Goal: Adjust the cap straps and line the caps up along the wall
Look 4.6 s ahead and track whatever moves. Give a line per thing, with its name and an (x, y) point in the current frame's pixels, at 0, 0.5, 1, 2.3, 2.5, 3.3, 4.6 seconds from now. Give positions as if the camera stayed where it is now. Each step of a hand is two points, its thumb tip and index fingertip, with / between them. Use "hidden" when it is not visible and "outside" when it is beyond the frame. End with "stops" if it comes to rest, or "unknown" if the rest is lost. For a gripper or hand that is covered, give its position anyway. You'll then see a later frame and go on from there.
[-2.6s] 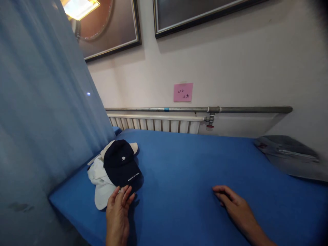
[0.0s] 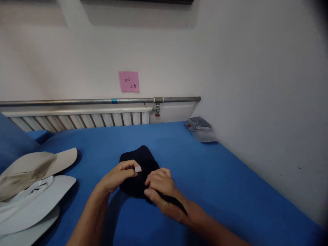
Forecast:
right hand: (148, 189)/(150, 198) (146, 172)/(143, 169) (144, 169)/(145, 174) (145, 172)/(148, 174) (145, 173)/(148, 174) (144, 177)/(146, 178) (142, 179)/(144, 179)

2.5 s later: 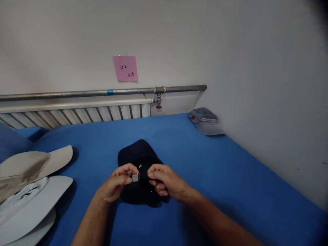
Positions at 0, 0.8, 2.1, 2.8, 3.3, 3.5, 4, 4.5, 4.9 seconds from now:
left hand: (133, 180)/(137, 174) (134, 180)/(137, 176) (136, 176)/(137, 174) (137, 176)/(136, 175) (138, 185)/(137, 178) (138, 182)/(137, 177) (139, 178)/(138, 175) (137, 178)/(134, 177) (138, 182)/(135, 177)
right hand: (148, 174)/(151, 175) (147, 179)/(149, 179) (145, 180)/(148, 181) (146, 180)/(148, 180) (146, 183)/(148, 183) (145, 182)/(147, 181) (147, 181)/(145, 178) (149, 182)/(146, 174) (149, 184)/(144, 175)

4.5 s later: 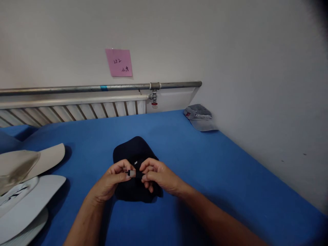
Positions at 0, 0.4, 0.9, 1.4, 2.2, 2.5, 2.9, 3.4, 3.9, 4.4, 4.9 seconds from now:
left hand: (132, 174)/(128, 173) (132, 178)/(129, 173) (135, 179)/(129, 176) (128, 193)/(127, 187) (117, 179)/(112, 183) (124, 179)/(118, 184) (129, 182)/(124, 186) (132, 185)/(128, 191) (126, 185)/(118, 191) (133, 191)/(134, 195) (135, 188)/(136, 192)
right hand: (143, 178)/(140, 170) (143, 180)/(138, 171) (140, 177)/(139, 176) (148, 168)/(142, 170) (161, 170)/(153, 172) (151, 174)/(144, 170) (137, 192)/(132, 184) (138, 188)/(136, 186) (141, 188)/(139, 186) (145, 190)/(135, 181) (138, 191)/(140, 193)

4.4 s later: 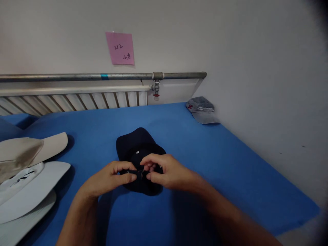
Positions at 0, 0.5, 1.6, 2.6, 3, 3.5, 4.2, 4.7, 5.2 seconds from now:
left hand: (137, 176)/(137, 180) (139, 173)/(140, 177) (139, 174)/(136, 178) (129, 167)/(133, 161) (137, 168)/(140, 162) (137, 173)/(139, 164) (138, 170)/(141, 170) (136, 161)/(137, 155) (139, 160)/(137, 154)
right hand: (148, 176)/(139, 167) (142, 176)/(144, 178) (139, 171)/(145, 180) (145, 161)/(148, 169) (143, 169)/(140, 164) (144, 165)/(146, 167) (144, 166)/(146, 168) (145, 160)/(146, 163) (147, 167)/(150, 171)

